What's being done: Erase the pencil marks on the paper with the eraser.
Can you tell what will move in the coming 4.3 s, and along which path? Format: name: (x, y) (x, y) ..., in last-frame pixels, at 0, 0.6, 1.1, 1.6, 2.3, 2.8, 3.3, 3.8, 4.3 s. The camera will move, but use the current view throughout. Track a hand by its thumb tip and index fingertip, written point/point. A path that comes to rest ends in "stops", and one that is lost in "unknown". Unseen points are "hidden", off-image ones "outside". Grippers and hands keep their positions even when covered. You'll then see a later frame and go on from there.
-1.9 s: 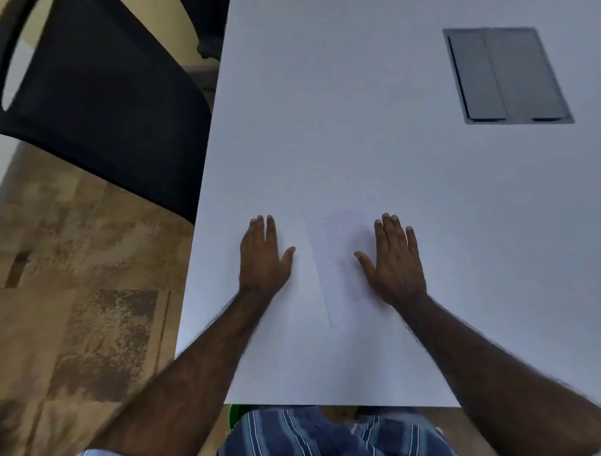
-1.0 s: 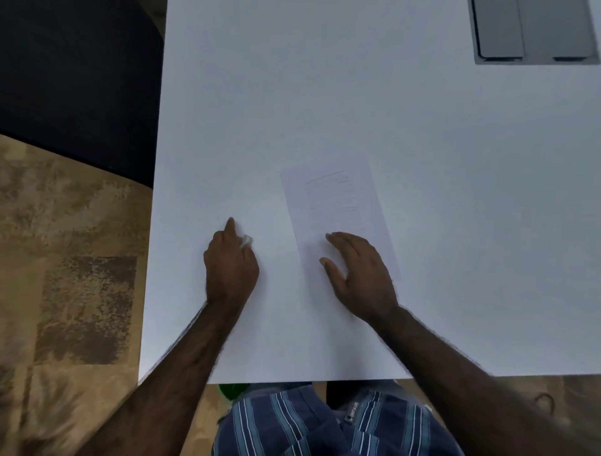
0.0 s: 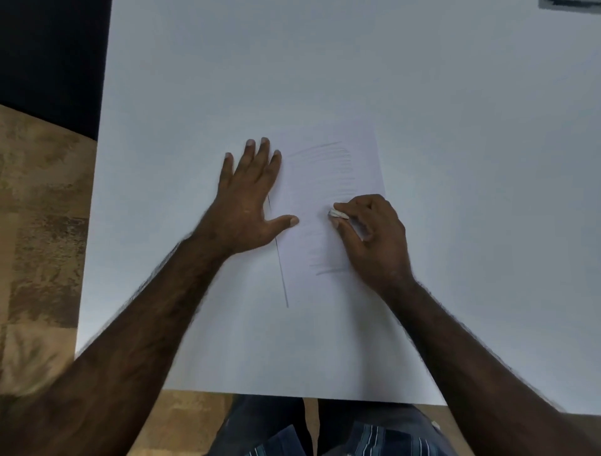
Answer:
small white eraser: (338, 214) (297, 220) (279, 203) (290, 183) (281, 188) (264, 196) (281, 175) (271, 212) (294, 190)
sheet of white paper with pencil marks: (329, 207) (315, 231) (307, 231) stops
left hand: (298, 216)/(274, 152) (288, 258)/(236, 202) (286, 256)/(236, 201) (286, 256)/(236, 199) (285, 256)/(235, 200) (284, 253)/(235, 200) (284, 250)/(235, 199) (286, 241)/(250, 189) (289, 248)/(248, 188)
right hand: (344, 218)/(342, 208) (300, 221)/(300, 213) (282, 203)/(282, 201) (291, 184)/(292, 183) (281, 189)/(278, 189) (264, 196)/(264, 200) (284, 171)/(285, 172) (272, 213)/(270, 211) (295, 191)/(292, 190)

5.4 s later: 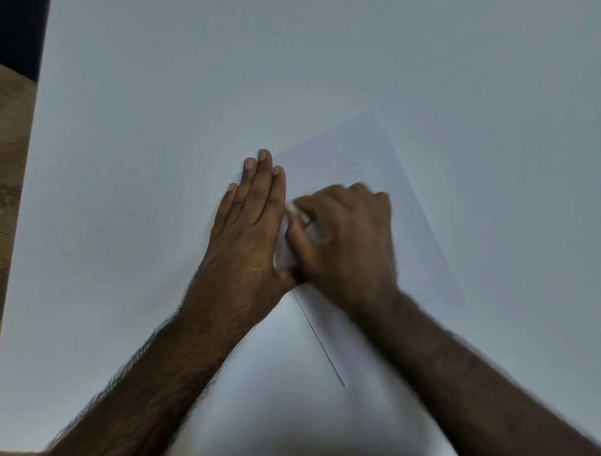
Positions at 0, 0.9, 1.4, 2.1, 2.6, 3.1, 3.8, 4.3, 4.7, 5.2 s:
small white eraser: (297, 212) (348, 183) (319, 214) (359, 166) (330, 189) (327, 198) (359, 138) (355, 192) (316, 230) (289, 256)
left hand: (310, 239)/(271, 168) (330, 266)/(276, 165) (324, 222)/(302, 159) (335, 246)/(306, 161) (329, 245)/(304, 161) (332, 236)/(304, 162) (340, 245)/(306, 159) (332, 262)/(285, 174) (321, 274)/(261, 179) (300, 260)/(259, 180)
right hand: (295, 213)/(294, 213) (355, 183)/(352, 180) (320, 212)/(316, 209) (361, 165)/(357, 170) (333, 187)/(331, 187) (327, 197)/(327, 198) (364, 131)/(358, 135) (362, 194)/(359, 190) (321, 233)/(318, 228) (294, 258)/(291, 253)

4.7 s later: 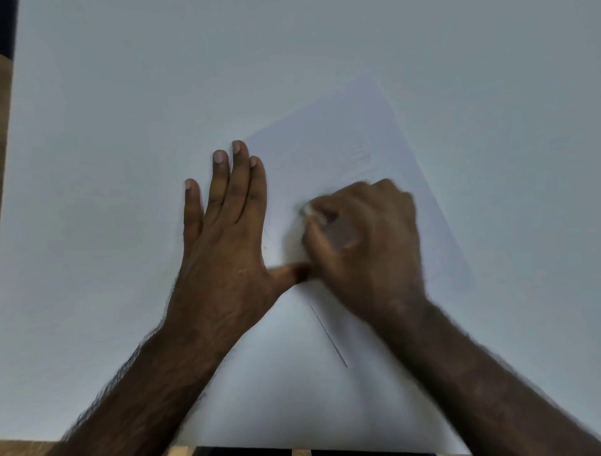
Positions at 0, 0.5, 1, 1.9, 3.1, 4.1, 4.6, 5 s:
small white eraser: (313, 213) (284, 241) (299, 214) (283, 201) (336, 177) (349, 162) (353, 153) (351, 142)
left hand: (318, 260)/(252, 160) (296, 245)/(251, 160) (314, 255)/(249, 160) (313, 247)/(249, 160) (337, 268)/(286, 164) (336, 265)/(277, 155) stops
right hand: (317, 217)/(315, 211) (289, 243)/(287, 238) (301, 217)/(299, 211) (286, 201)/(284, 196) (341, 175)/(339, 173) (356, 163)/(351, 163) (357, 157)/(352, 159) (354, 139)/(351, 147)

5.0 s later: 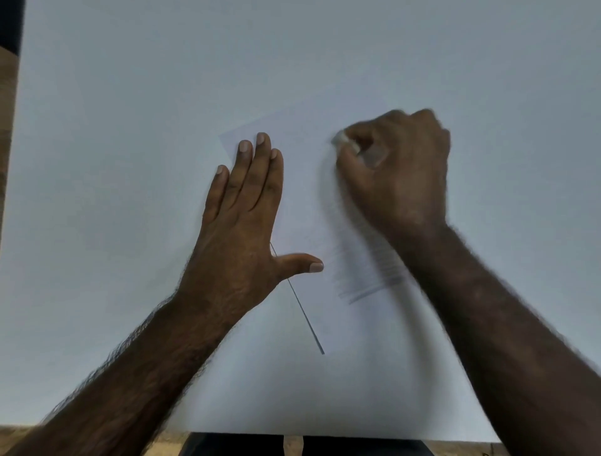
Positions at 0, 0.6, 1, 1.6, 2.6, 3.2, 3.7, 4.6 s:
small white eraser: (346, 141) (338, 146) (349, 175) (363, 163) (367, 137) (342, 166) (346, 142) (354, 205)
left hand: (328, 257)/(273, 150) (329, 255)/(272, 150) (331, 244)/(277, 152) (333, 233)/(296, 137) (332, 234)/(301, 137) (333, 231)/(294, 136) stops
right hand: (348, 138)/(346, 146) (345, 142)/(340, 147) (355, 176)/(352, 176) (367, 163)/(363, 163) (372, 137)/(366, 139) (344, 165)/(342, 168) (347, 144)/(345, 148) (360, 210)/(361, 204)

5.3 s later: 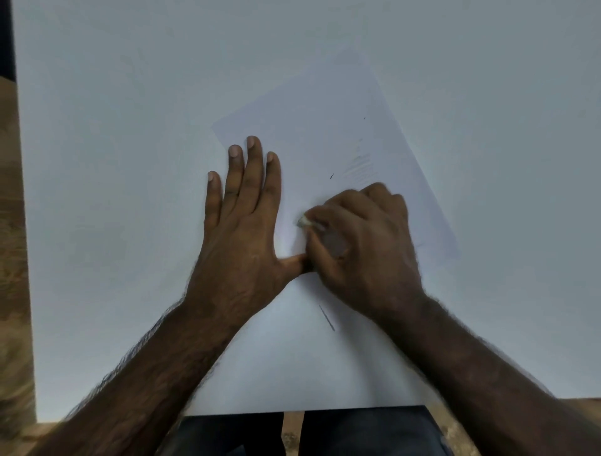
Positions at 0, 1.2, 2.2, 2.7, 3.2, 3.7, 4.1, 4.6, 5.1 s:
small white eraser: (309, 223) (335, 162) (341, 186) (354, 152) (358, 140) (362, 135) (363, 135) (350, 121) (352, 114)
left hand: (330, 247)/(269, 155) (330, 252)/(266, 151) (338, 241)/(295, 133) (337, 243)/(290, 127) (336, 241)/(290, 126) (335, 241)/(290, 126) (348, 210)/(291, 111) stops
right hand: (315, 228)/(314, 217) (340, 165)/(337, 163) (345, 187)/(345, 184) (359, 147)/(357, 150) (366, 139)/(363, 143) (369, 133)/(367, 136) (370, 133)/(368, 130) (353, 118)/(354, 120) (355, 112)/(356, 114)

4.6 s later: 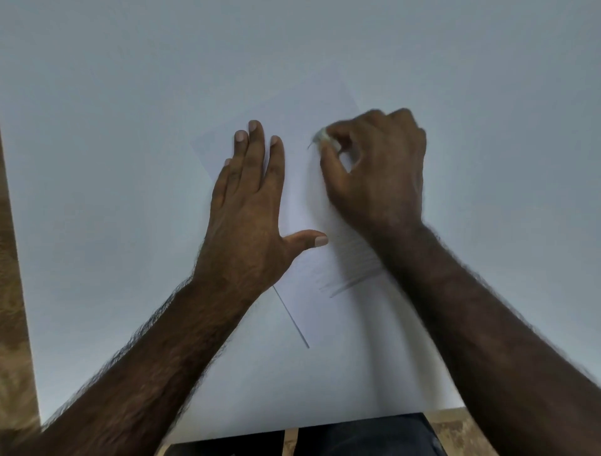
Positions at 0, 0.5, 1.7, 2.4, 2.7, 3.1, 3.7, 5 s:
small white eraser: (327, 140) (328, 133) (346, 189) (326, 187) (292, 234) (286, 265) (304, 225) (330, 196)
left hand: (330, 228)/(269, 134) (328, 228)/(268, 135) (320, 253)/(270, 166) (314, 288)/(252, 188) (312, 287)/(248, 188) (310, 285)/(248, 189) (313, 288)/(249, 189) (342, 244)/(279, 151)
right hand: (329, 138)/(331, 138) (330, 131)/(332, 132) (350, 189)/(351, 186) (330, 187)/(328, 188) (297, 232)/(298, 230) (290, 266)/(288, 264) (308, 222)/(311, 222) (335, 197)/(335, 190)

